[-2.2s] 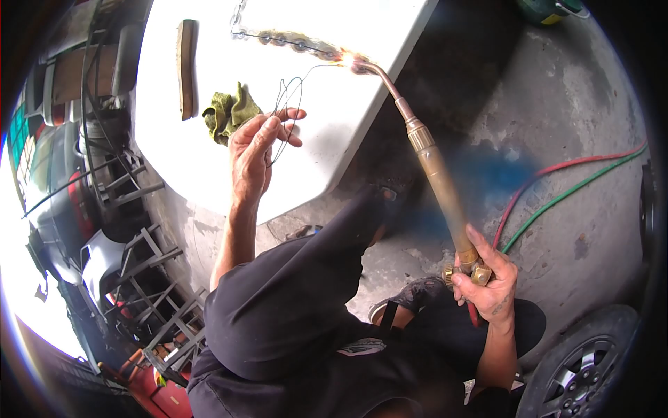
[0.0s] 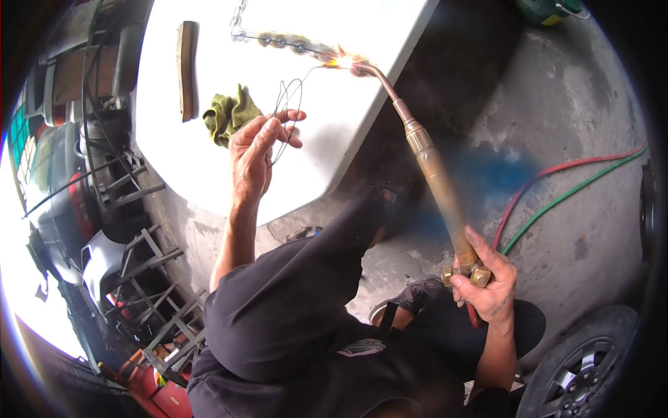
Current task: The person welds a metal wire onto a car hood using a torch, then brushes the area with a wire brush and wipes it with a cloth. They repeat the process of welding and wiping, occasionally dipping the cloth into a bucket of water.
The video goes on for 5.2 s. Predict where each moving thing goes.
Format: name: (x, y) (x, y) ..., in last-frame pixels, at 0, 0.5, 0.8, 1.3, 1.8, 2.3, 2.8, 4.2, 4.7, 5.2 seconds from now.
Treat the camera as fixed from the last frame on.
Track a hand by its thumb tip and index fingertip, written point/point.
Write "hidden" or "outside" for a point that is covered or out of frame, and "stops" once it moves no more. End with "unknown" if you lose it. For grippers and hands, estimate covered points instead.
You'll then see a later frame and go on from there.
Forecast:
brass welding torch: (432, 170) (432, 171) (432, 170) (434, 169) (592, 137) (594, 156) (593, 154) (625, 187) (626, 204) (620, 199)
looped metal filler wire: hidden (286, 110) (286, 109) (283, 135) (288, 139) (438, 167) hidden hidden hidden hidden
olive green cloth: (230, 114) (230, 114) (230, 114) (230, 114) (230, 114) (230, 114) (235, 112) (475, 235) (431, 231) (433, 227)
right hand: (455, 280)/(465, 229) (456, 280)/(466, 229) (456, 279)/(466, 228) (459, 284)/(472, 228) (539, 291)/(576, 228) (543, 293)/(581, 232) (541, 295)/(578, 238) (553, 322)/(594, 263) (554, 320)/(596, 270) (554, 316)/(592, 266)

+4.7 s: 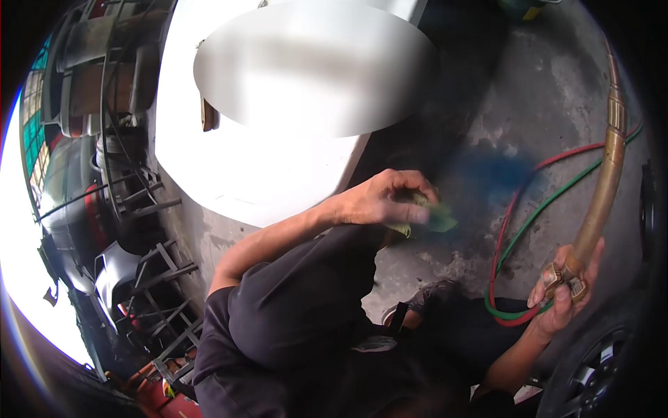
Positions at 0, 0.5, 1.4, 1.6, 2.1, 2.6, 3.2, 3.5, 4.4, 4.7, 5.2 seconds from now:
brass welding torch: (614, 157) (607, 155) (612, 164) (611, 163) (617, 167) (616, 165) (612, 163) (613, 162) (614, 169) stops
olive green cloth: (432, 215) (434, 211) (436, 159) (423, 98) (425, 107) (437, 182) (429, 170) (427, 165) (284, 58) (446, 141) (430, 165)
left hand: (428, 219)/(437, 206) (430, 214)/(445, 200) (429, 168)/(435, 148) (404, 116)/(421, 99) (396, 123)/(421, 112) (425, 189)/(444, 182) (418, 176)/(433, 168) (417, 170)/(432, 162) (295, 63)/(297, 50) (419, 153)/(443, 147) (419, 173)/(433, 165)
right hand: (563, 286)/(598, 233) (562, 282)/(594, 229) (569, 275)/(598, 230) (569, 275)/(597, 228) (572, 280)/(600, 232) (572, 274)/(599, 230) (571, 269)/(598, 226) (572, 270)/(600, 226) (570, 280)/(598, 234) stops

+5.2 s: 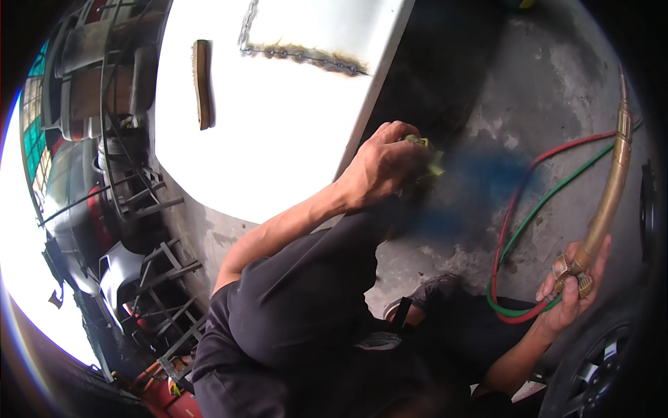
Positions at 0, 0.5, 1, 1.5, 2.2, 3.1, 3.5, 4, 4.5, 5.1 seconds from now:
olive green cloth: (426, 157) (422, 138) (414, 116) (255, 59) (417, 139) (254, 54) (406, 117) (408, 145) (405, 132) (260, 49)
left hand: (414, 164)/(427, 156) (405, 145)/(420, 135) (397, 128)/(416, 116) (265, 56)/(266, 52) (401, 151)/(416, 136) (265, 54)/(258, 51) (390, 128)/(409, 119) (396, 159)/(407, 144) (394, 144)/(405, 131) (276, 51)/(274, 40)

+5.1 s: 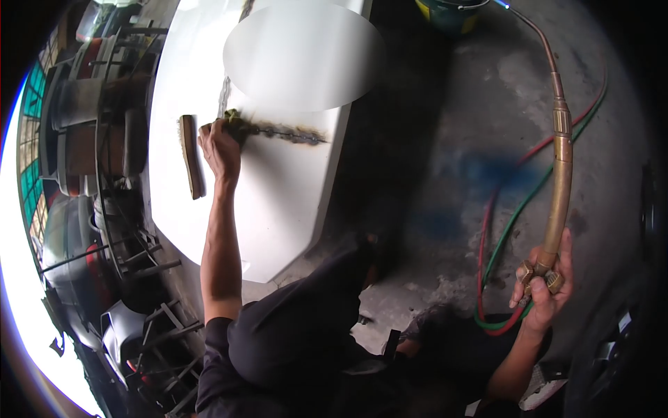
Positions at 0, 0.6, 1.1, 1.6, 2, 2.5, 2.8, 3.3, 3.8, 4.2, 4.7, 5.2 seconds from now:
brass welding torch: (563, 165) (565, 164) (571, 168) (574, 160) (576, 153) (571, 151) (565, 152) (572, 148) (565, 166) (553, 170) (447, 179) (356, 205)
looped metal filler wire: hidden hidden hidden hidden hidden hidden hidden hidden hidden (408, 156) (231, 206) (237, 177)
olive green cloth: (236, 125) (382, 193) (315, 157) (257, 118) (398, 173) (389, 172) (347, 142) (400, 177) (247, 177) stops
left hand: (249, 128)/(246, 118) (359, 203)/(368, 190) (310, 166)/(313, 154) (253, 127)/(251, 116) (371, 203)/(383, 189) (360, 196)/(367, 182) (324, 163)/(329, 151) (360, 205)/(371, 193) (408, 207)/(405, 188) (402, 187)/(397, 181) (228, 205)/(235, 198) (231, 198)/(243, 196)
right hand: (536, 281)/(563, 225) (535, 284)/(561, 231) (538, 286)/(566, 231) (541, 281)/(568, 232) (543, 282)/(568, 230) (539, 279)/(565, 228) (537, 279)/(564, 227) (539, 283)/(566, 230) (533, 286)/(564, 230) (520, 300)/(551, 241) (453, 304)/(470, 245) (393, 288)/(383, 241)

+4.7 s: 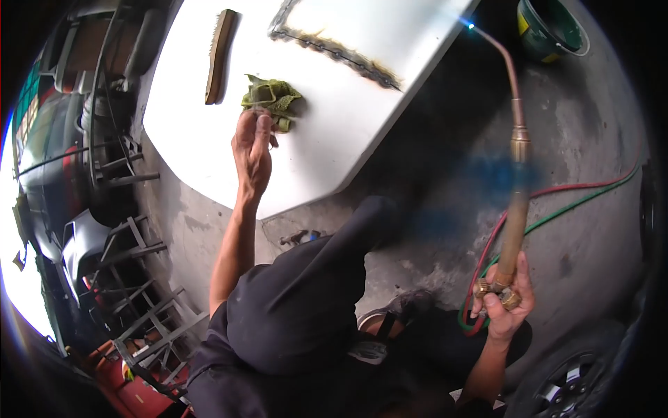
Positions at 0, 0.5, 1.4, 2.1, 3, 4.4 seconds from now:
brass welding torch: (520, 183) (421, 168) (417, 160) stops
looped metal filler wire: (267, 120) (292, 88) (299, 84) (301, 84) (292, 95) (293, 95)
left hand: (266, 117)/(273, 112) (278, 109)/(288, 113) (289, 104)/(295, 108) stops
right hand: (484, 298)/(522, 250) (431, 266)/(442, 215) (430, 254)/(439, 204) stops

